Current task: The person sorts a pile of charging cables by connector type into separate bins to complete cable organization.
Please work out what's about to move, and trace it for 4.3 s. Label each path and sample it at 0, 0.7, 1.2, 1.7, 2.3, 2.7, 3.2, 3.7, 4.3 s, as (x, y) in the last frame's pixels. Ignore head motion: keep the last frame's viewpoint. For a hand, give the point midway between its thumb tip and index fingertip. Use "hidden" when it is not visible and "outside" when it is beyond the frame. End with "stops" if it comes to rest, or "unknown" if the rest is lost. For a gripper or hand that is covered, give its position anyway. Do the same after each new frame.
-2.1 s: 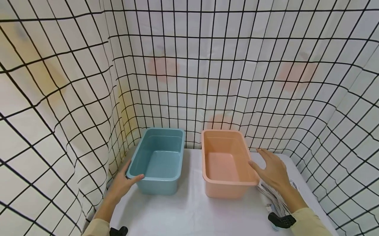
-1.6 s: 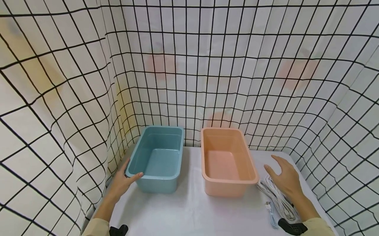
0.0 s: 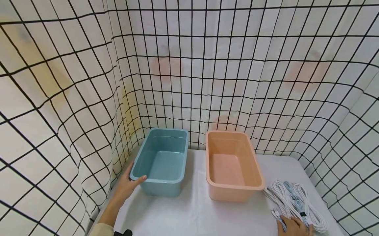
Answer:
light blue coiled charging cable: (279, 220) (288, 212) (296, 196) (289, 175) (265, 155) (242, 143) (216, 132) (193, 129) (175, 130)
right hand: (283, 220) (290, 209) (297, 193) (289, 173) (265, 155) (242, 142) (217, 131) (194, 129) (177, 128)

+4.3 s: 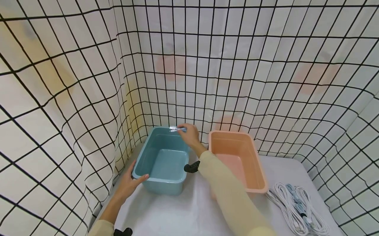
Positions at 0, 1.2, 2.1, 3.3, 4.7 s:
light blue coiled charging cable: (178, 129) (180, 154) stops
right hand: (181, 128) (201, 133) (231, 138) (271, 156) (303, 193)

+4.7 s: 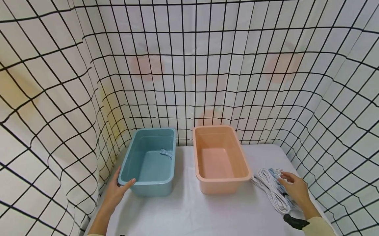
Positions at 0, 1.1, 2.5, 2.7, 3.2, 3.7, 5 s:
light blue cable with black strap: (282, 189) (282, 187) (281, 177) (280, 170) (275, 158) (263, 147) (212, 134)
right hand: (282, 175) (287, 190) (283, 173) (282, 169) (275, 158) (263, 147) (213, 135)

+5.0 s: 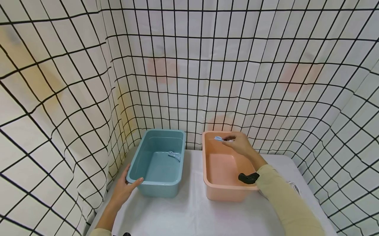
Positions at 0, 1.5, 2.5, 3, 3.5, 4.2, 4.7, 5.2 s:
light blue cable with black strap: (223, 140) (178, 135) (160, 162) stops
right hand: (224, 141) (180, 136) (174, 133) (178, 136) (182, 139) (194, 137) (207, 137) (223, 139)

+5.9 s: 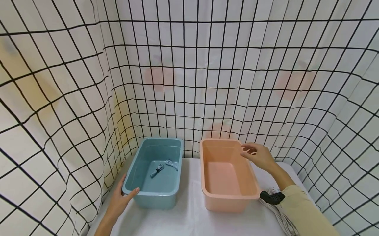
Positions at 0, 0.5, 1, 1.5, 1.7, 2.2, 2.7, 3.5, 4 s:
light blue bundled charging cable: (285, 196) (285, 196) (285, 196) (285, 196) (285, 196) (285, 196) (286, 195) (286, 189) (286, 170)
right hand: (243, 149) (258, 155) (272, 163) (281, 175) (286, 180) (290, 199) (290, 200) (293, 190) (290, 172)

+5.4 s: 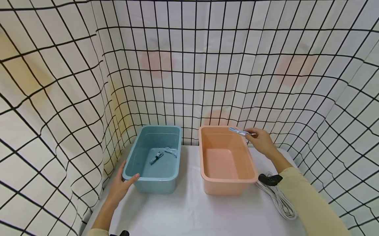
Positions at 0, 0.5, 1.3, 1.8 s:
light blue bundled charging cable: (240, 132) (224, 130) (191, 127) (170, 136)
right hand: (246, 132) (230, 130) (198, 125) (180, 121)

